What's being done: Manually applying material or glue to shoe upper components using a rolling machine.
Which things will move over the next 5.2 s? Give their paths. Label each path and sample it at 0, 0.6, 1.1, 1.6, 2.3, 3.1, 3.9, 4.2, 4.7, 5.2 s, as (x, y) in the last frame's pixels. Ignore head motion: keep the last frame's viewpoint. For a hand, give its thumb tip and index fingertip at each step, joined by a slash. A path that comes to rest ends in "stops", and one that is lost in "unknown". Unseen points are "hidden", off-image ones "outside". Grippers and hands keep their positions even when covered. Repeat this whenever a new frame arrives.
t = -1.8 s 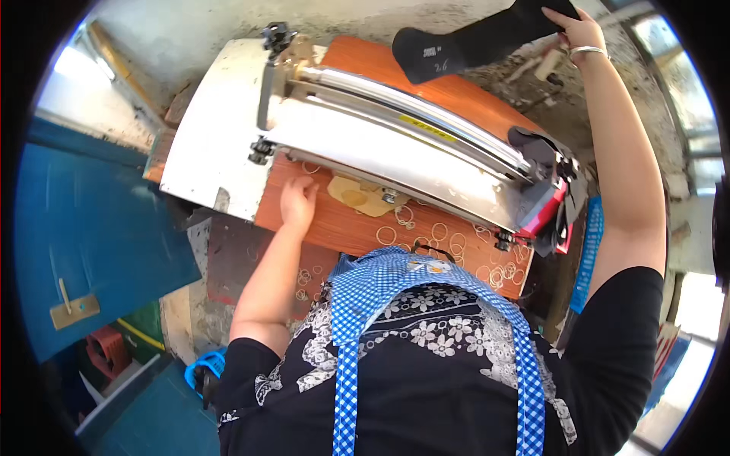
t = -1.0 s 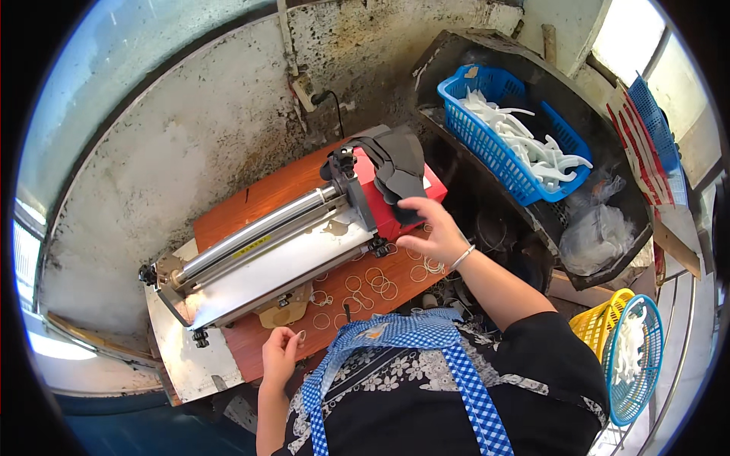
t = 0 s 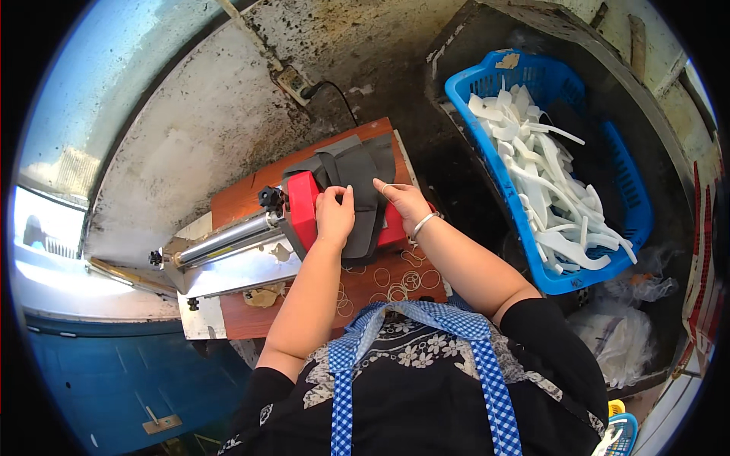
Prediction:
stack of dark fabric shoe pieces: (356, 188) (394, 209) (407, 280) (454, 329) (471, 302) (623, 172) hidden hidden hidden hidden
thin rubber band: (389, 251) (408, 235) (419, 293) (449, 329) (452, 241) hidden hidden hidden hidden hidden
clear plastic bag with orange print: (639, 283) (639, 283) (639, 283) (639, 283) (639, 283) (639, 283) (639, 283) (646, 232) (655, 277) (613, 440)
left hand: (352, 191)/(343, 194) (384, 228)/(371, 224) (403, 281)/(399, 264) (419, 352)/(430, 344) (343, 223)/(342, 218) (413, 222)/(425, 220) (643, 271)/(642, 224) (639, 212)/(633, 211) (660, 197)/(666, 197) (642, 355)/(627, 370)
right hand: (377, 182)/(378, 190) (400, 228)/(397, 226) (411, 284)/(411, 271) (452, 315)/(458, 313) (491, 290)/(486, 233) (598, 299)/(613, 276) (498, 421)/(489, 413) (517, 421)/(511, 415) (538, 395)/(531, 391) (579, 416)/(612, 389)

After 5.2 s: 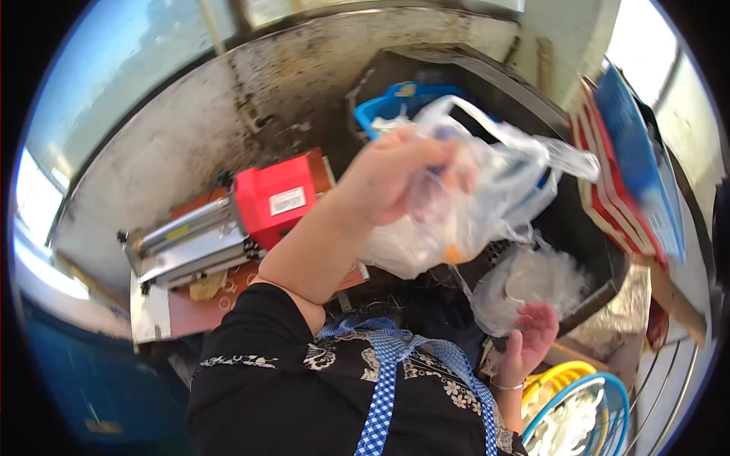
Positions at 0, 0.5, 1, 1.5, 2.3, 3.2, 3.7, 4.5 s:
clear plastic bag with orange print: (462, 199) (216, 314) (143, 327) (151, 309) (161, 323) (151, 317) (153, 305) (146, 310)
large stack of white shoe pieces: hidden hidden hidden hidden (175, 320) (138, 282) (133, 270) (155, 284)
thin rubber band: hidden hidden hidden hidden hidden hidden (123, 279) (141, 288)
left hand: (447, 146)/(453, 171) (198, 316)/(204, 295) (108, 322)/(108, 315) (130, 333)/(123, 328) (156, 334)/(161, 334) (142, 297)/(149, 294) (144, 292)/(143, 292) (142, 302)/(145, 280)
right hand: (510, 332)/(542, 303) (246, 329)/(236, 291) (177, 345)/(185, 341) (176, 318)/(170, 300) (173, 325)/(168, 300) (132, 302)/(130, 288) (126, 282)/(125, 263) (141, 293)/(150, 270)

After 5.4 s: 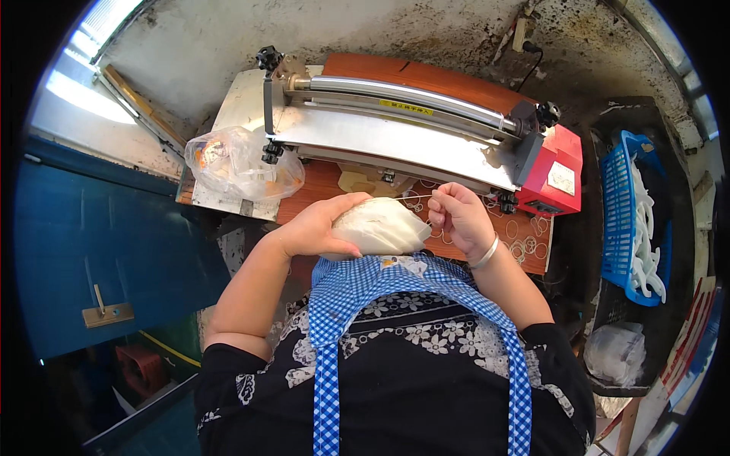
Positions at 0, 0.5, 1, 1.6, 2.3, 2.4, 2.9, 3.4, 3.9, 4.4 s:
large stack of white shoe pieces: (382, 227) (347, 236) (374, 209) (372, 184) (361, 193) (361, 193) (352, 191) (350, 184) hidden hidden
thin rubber band: (413, 197) (386, 211) (443, 230) hidden hidden hidden hidden hidden hidden hidden
small stack of white shoe pieces: hidden hidden hidden hidden hidden hidden hidden (357, 188) (335, 180) (350, 172)
white crescent shoe piece: hidden hidden hidden hidden (385, 95) (371, 166) (395, 80) stops
left hand: (358, 257)/(369, 201) (320, 227)/(346, 208) (349, 211)/(342, 185) (356, 182)/(353, 158) (345, 195)/(339, 181) (350, 211)/(343, 193) (347, 221)/(344, 208) (342, 188)/(339, 171) (317, 182)/(315, 163) (333, 172)/(330, 152)
right hand: (434, 193)/(439, 196) (402, 204)/(404, 213) (441, 226)/(451, 224) (389, 179)/(391, 159) (401, 94)/(397, 90) (399, 176)/(386, 166) (391, 167)/(396, 147) (383, 182)/(388, 174) (353, 205)/(349, 174) (377, 141)/(380, 142)

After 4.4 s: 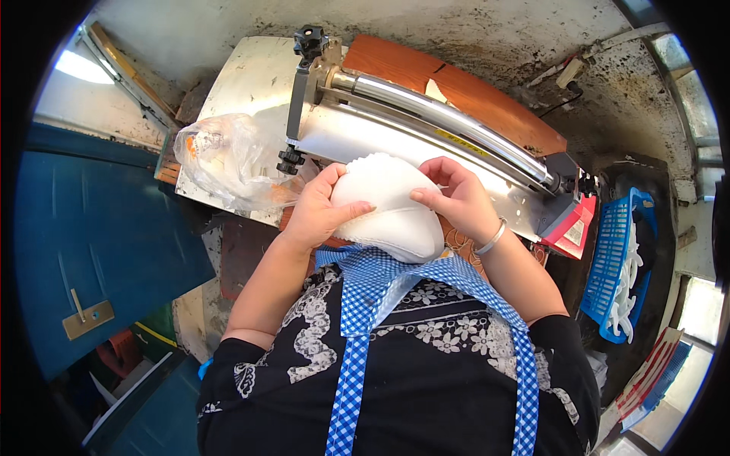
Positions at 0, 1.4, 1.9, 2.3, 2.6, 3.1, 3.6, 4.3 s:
small stack of white shoe pieces: (388, 205) (392, 181) (406, 174) (352, 179) (379, 180) (390, 191) (406, 181) (348, 172)
white crescent shoe piece: hidden hidden (413, 139) (402, 156) (437, 83) (437, 83) hidden hidden
white crescent shoe piece: hidden hidden hidden hidden hidden hidden (411, 171) (455, 141)
left hand: (371, 205)/(365, 175) (368, 166)/(371, 156) (386, 130)/(367, 147) (340, 178)/(336, 165) (350, 181)/(350, 163) (358, 188)/(364, 159) (363, 182)/(367, 143) (314, 168)/(317, 152)
right hand: (424, 176)/(423, 173) (410, 181)/(409, 170) (422, 103)/(428, 95) (437, 185)/(435, 176) (424, 168)/(430, 151) (421, 176)/(421, 173) (440, 154)/(434, 158) (490, 131)/(489, 128)

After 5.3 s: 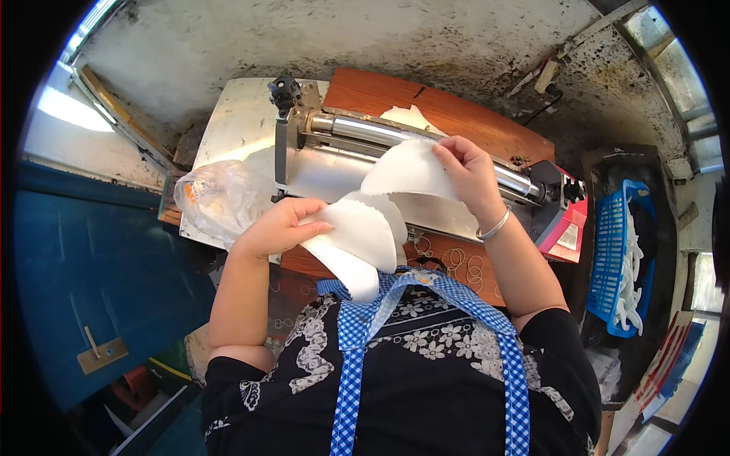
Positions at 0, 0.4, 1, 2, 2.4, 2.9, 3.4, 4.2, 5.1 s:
large stack of white shoe pieces: (388, 214) (388, 214) (388, 214) (388, 214) (388, 214) (388, 214) (388, 214) (358, 246) (332, 250)
small stack of white shoe pieces: (356, 242) (370, 232) (367, 216) hidden hidden hidden hidden hidden hidden
small stack of white shoe pieces: hidden hidden hidden hidden hidden hidden hidden (355, 232) (364, 206)
white crescent shoe piece: (411, 171) (400, 183) (402, 112) hidden hidden hidden hidden hidden hidden
white crescent shoe piece: hidden hidden hidden (333, 197) (387, 169) (411, 173) hidden hidden hidden
white crescent shoe piece: hidden hidden hidden (343, 253) (397, 210) (336, 200) (364, 140) hidden hidden
left hand: (326, 228)/(333, 220) (349, 218)/(360, 212) (343, 212)/(349, 206) (310, 205)/(318, 204) (359, 165)/(364, 172) (305, 210)/(302, 205) (339, 242)/(335, 228) (344, 237)/(341, 222) (339, 199)/(335, 190)
right hand: (435, 149)/(433, 151) (412, 151)/(421, 129) (422, 114)/(424, 108) (418, 214)/(415, 206) (389, 127)/(397, 122) (431, 190)/(431, 178) (401, 156)/(395, 148) (371, 243)/(376, 217) (414, 131)/(413, 124)

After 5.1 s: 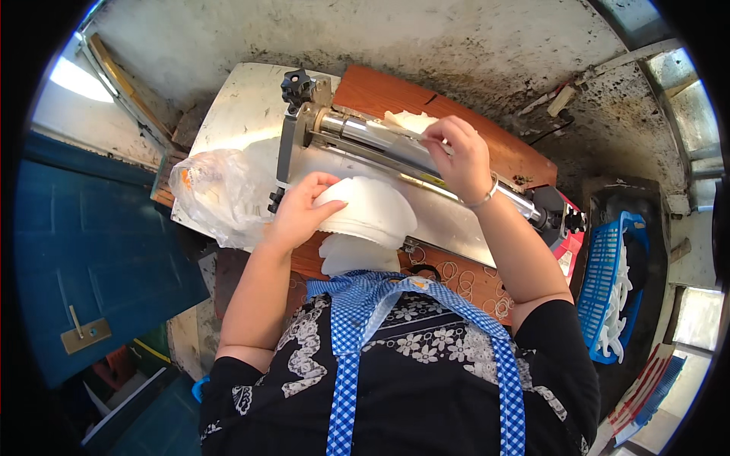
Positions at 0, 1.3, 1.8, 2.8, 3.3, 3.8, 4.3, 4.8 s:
small stack of white shoe pieces: (367, 211) (343, 219) (373, 222) (373, 223) (330, 226) (365, 233) (367, 241) (369, 255)
white crescent shoe piece: hidden hidden hidden (370, 166) (399, 209) (414, 119) hidden hidden
white crescent shoe piece: hidden hidden hidden hidden hidden (380, 203) (385, 216) (413, 169)
left hand: (343, 201)/(340, 191) (311, 205)/(313, 203) (345, 194)/(353, 198) (365, 174)/(358, 189) (302, 200)/(306, 198) (355, 210)/(356, 212) (357, 220)/(369, 188) (358, 226)/(361, 224)
right hand: (429, 142)/(429, 135) (431, 205)/(431, 191) (409, 189)/(397, 192) (406, 130)/(411, 134) (433, 239)/(418, 224) (403, 199)/(405, 182) (406, 203)/(407, 200) (438, 171)/(442, 163)

